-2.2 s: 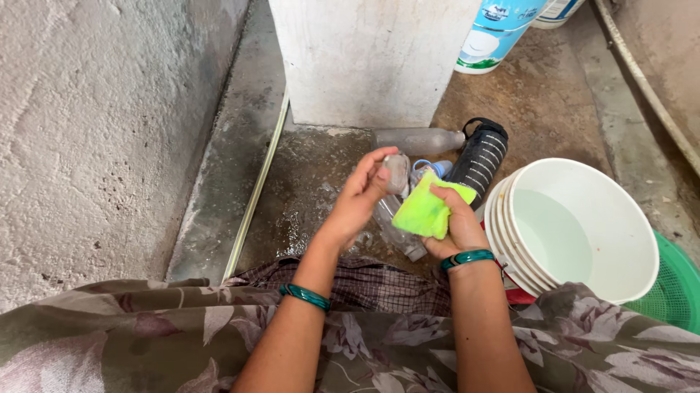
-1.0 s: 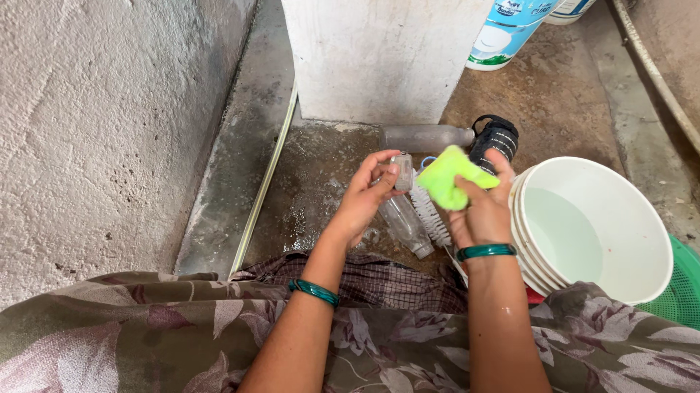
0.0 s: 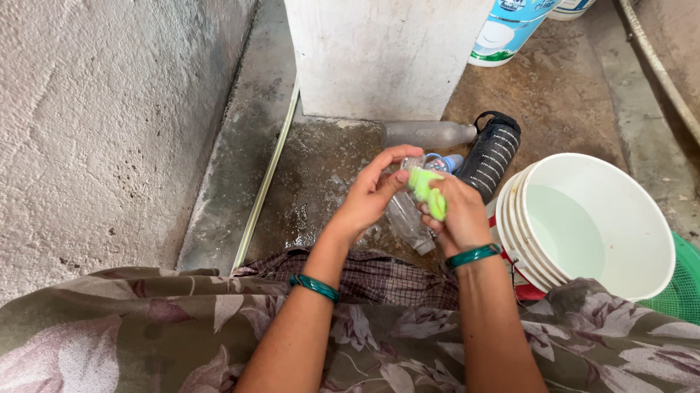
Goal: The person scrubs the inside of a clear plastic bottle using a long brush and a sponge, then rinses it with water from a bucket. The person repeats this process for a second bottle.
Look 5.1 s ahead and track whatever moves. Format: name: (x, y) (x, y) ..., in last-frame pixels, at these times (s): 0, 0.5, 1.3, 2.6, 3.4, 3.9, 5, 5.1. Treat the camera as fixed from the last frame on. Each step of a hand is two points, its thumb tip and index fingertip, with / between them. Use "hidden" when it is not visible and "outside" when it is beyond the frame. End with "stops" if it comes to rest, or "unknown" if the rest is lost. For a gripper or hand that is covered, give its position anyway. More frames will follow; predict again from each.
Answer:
neon green sponge: (428, 192) (418, 207) (419, 207) (434, 212) (441, 200) (403, 204) (395, 208) (395, 218)
clear plastic bottle cap: (407, 175) (405, 184) (409, 183) (414, 185) (377, 166) (392, 176) (388, 182) (389, 186)
left hand: (408, 173)/(417, 155) (400, 193)/(416, 169) (409, 191)/(416, 169) (406, 206)/(395, 198) (366, 146)/(384, 149) (377, 159)/(390, 164) (373, 163)/(394, 175) (378, 168)/(396, 178)
right hand: (432, 186)/(419, 177) (424, 188)/(409, 190) (424, 198)/(414, 188) (440, 195)/(420, 188) (431, 206)/(439, 183) (401, 182)/(396, 179) (397, 201)/(393, 192) (386, 210)/(385, 199)

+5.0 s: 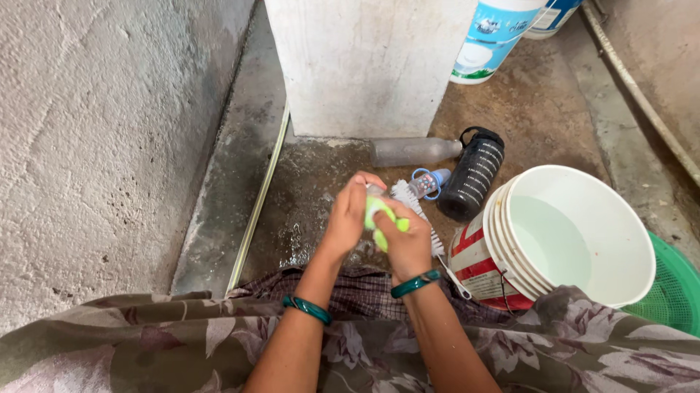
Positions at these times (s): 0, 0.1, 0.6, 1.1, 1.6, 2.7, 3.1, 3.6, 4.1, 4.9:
neon green sponge: (382, 221) (381, 230) (392, 215) (385, 219) (385, 216) (399, 223) (409, 216) (412, 199) (371, 214) (430, 203)
clear plastic bottle cap: (373, 195) (375, 200) (382, 192) (373, 195) (373, 190) (393, 198) (394, 197) (359, 204) (358, 205) (395, 202)
left hand: (357, 178)/(379, 188) (363, 183)/(382, 192) (366, 182)/(383, 185) (360, 177)/(377, 185) (357, 176)/(376, 185) (387, 192)/(399, 182) (390, 202)/(401, 179) (342, 183)/(362, 193) (345, 186)/(355, 195) (404, 205)/(397, 201)
right hand: (383, 214)/(380, 205) (372, 223)/(371, 212) (387, 204)/(382, 199) (373, 211)/(380, 200) (378, 204)/(376, 198) (404, 199)/(394, 201) (394, 200)/(388, 201) (406, 195)/(415, 191) (366, 227)/(359, 213) (421, 194)/(421, 189)

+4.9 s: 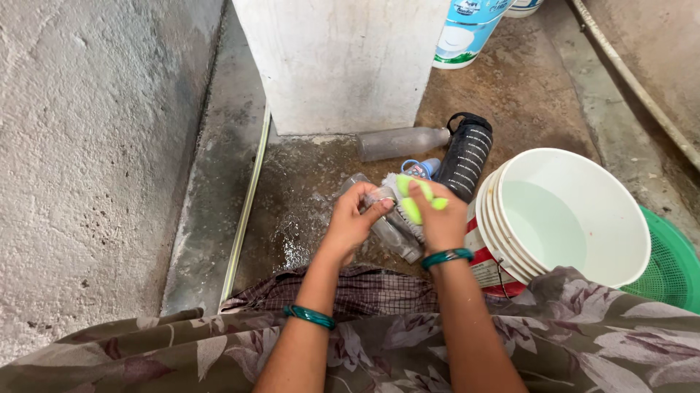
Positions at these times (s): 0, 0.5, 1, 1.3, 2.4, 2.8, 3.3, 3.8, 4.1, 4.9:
neon green sponge: (416, 199) (383, 201) (372, 197) (384, 202) (397, 203) (399, 202) (386, 206) (378, 214) (401, 199) (398, 205)
clear plastic bottle cap: (380, 200) (364, 203) (360, 198) (368, 196) (374, 199) (378, 197) (368, 196) (359, 197) (380, 192) (376, 192)
left hand: (389, 203)/(382, 199) (374, 203)/(375, 188) (372, 199)/(370, 191) (379, 203)/(374, 191) (381, 210)/(376, 198) (382, 209)/(377, 198) (373, 205)/(370, 195) (369, 202)/(365, 196) (383, 208)/(379, 198) (381, 203)/(378, 193)
right hand: (406, 190)/(406, 185) (385, 191)/(393, 187) (385, 182)/(391, 193) (389, 181)/(395, 190) (387, 189)/(393, 203) (394, 188)/(400, 203) (386, 187)/(401, 198) (381, 196)/(388, 191) (396, 183)/(400, 177) (395, 184)/(407, 185)

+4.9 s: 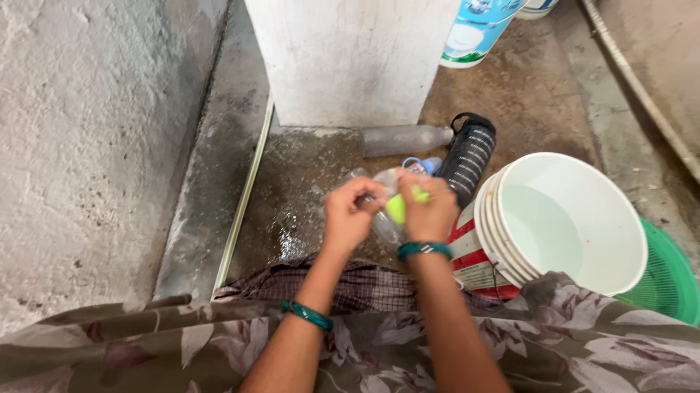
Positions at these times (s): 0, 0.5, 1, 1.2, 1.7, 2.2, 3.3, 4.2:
neon green sponge: (404, 202) (392, 213) (390, 213) (416, 203) (400, 207) (405, 202) (417, 196) (417, 185)
clear plastic bottle cap: (382, 188) (374, 198) (371, 198) (402, 199) (372, 194) (385, 179) (398, 181) (396, 184)
left hand: (386, 200)/(384, 189) (380, 195)/(375, 189) (379, 198)/(376, 193) (396, 214)/(392, 203) (390, 193)/(385, 180) (385, 193)/(384, 182) (394, 196)/(394, 185) (395, 194)/(390, 187)
right hand: (402, 181)/(413, 183) (392, 188)/(397, 184) (392, 190)/(396, 183) (408, 179)/(403, 181) (398, 188)/(397, 180) (401, 181)/(407, 172) (415, 181)/(415, 175) (401, 176)/(401, 164)

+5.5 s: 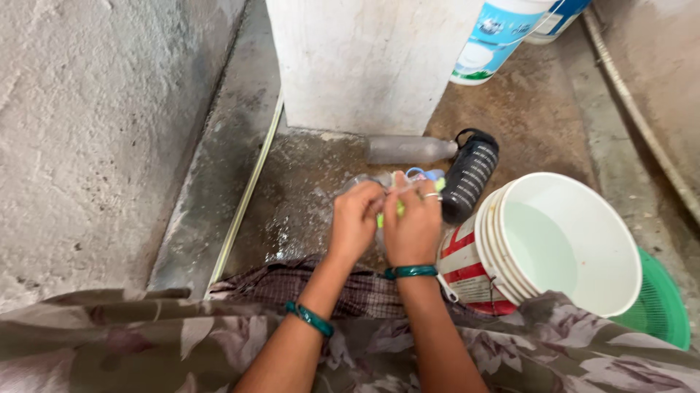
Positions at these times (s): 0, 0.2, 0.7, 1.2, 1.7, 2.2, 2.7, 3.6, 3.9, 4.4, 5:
neon green sponge: (399, 206) (426, 195) (418, 188) (414, 197) (410, 213) (378, 209) (372, 230) (367, 234) (399, 227) (384, 226) (384, 212)
clear plastic bottle cap: (388, 191) (401, 195) (396, 173) (385, 172) (386, 199) (358, 195) (357, 199) (356, 200) (379, 200) (369, 196) (359, 197)
left hand: (379, 200)/(382, 193) (398, 208)/(400, 198) (389, 181)/(394, 180) (379, 180)/(386, 174) (371, 180)/(385, 182) (341, 176)/(358, 186) (347, 182)/(361, 191) (344, 182)/(357, 186) (381, 204)/(382, 175) (352, 175)/(376, 187) (343, 178)/(362, 186)
right hand: (399, 190)/(404, 178) (416, 177)/(414, 180) (408, 180)/(409, 165) (416, 182)/(417, 167) (404, 186)/(404, 194) (367, 222)/(360, 205) (359, 223)/(358, 208) (359, 224)/(357, 213) (399, 203)/(388, 199) (365, 222)/(370, 205) (375, 200)/(386, 191)

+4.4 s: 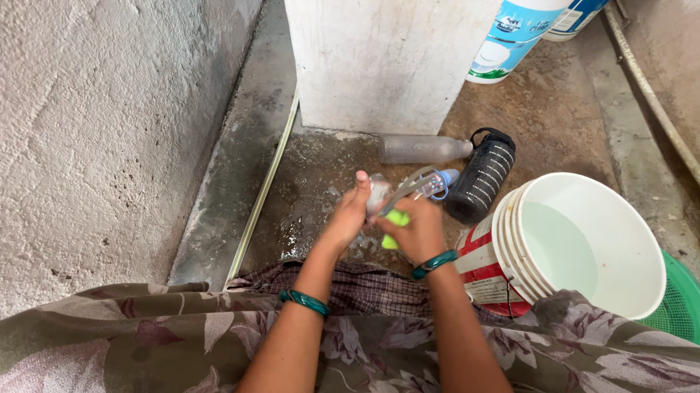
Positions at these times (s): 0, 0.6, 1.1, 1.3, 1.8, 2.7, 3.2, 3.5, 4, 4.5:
neon green sponge: (394, 226) (394, 211) (360, 228) (375, 201) (375, 230) (368, 246) (391, 236) (373, 226) (389, 218) (382, 222)
clear plastic bottle cap: (378, 196) (369, 197) (354, 186) (361, 187) (368, 201) (362, 204) (366, 199) (359, 198) (374, 194) (378, 194)
left hand: (362, 176)/(386, 188) (354, 179)/(372, 186) (336, 172)/(356, 178) (344, 174)/(359, 179) (353, 181)/(365, 189) (351, 188)/(364, 198) (350, 182)/(369, 191) (348, 183)/(366, 188) (366, 182)/(378, 186) (368, 185)/(383, 191)
right hand: (375, 222)/(380, 205) (384, 200)/(395, 191) (357, 215)/(356, 202) (363, 216)/(361, 201) (368, 223)/(367, 210) (367, 230)/(366, 217) (393, 219)/(380, 212) (379, 221)/(374, 199) (398, 220)/(386, 194) (373, 211)/(379, 204)

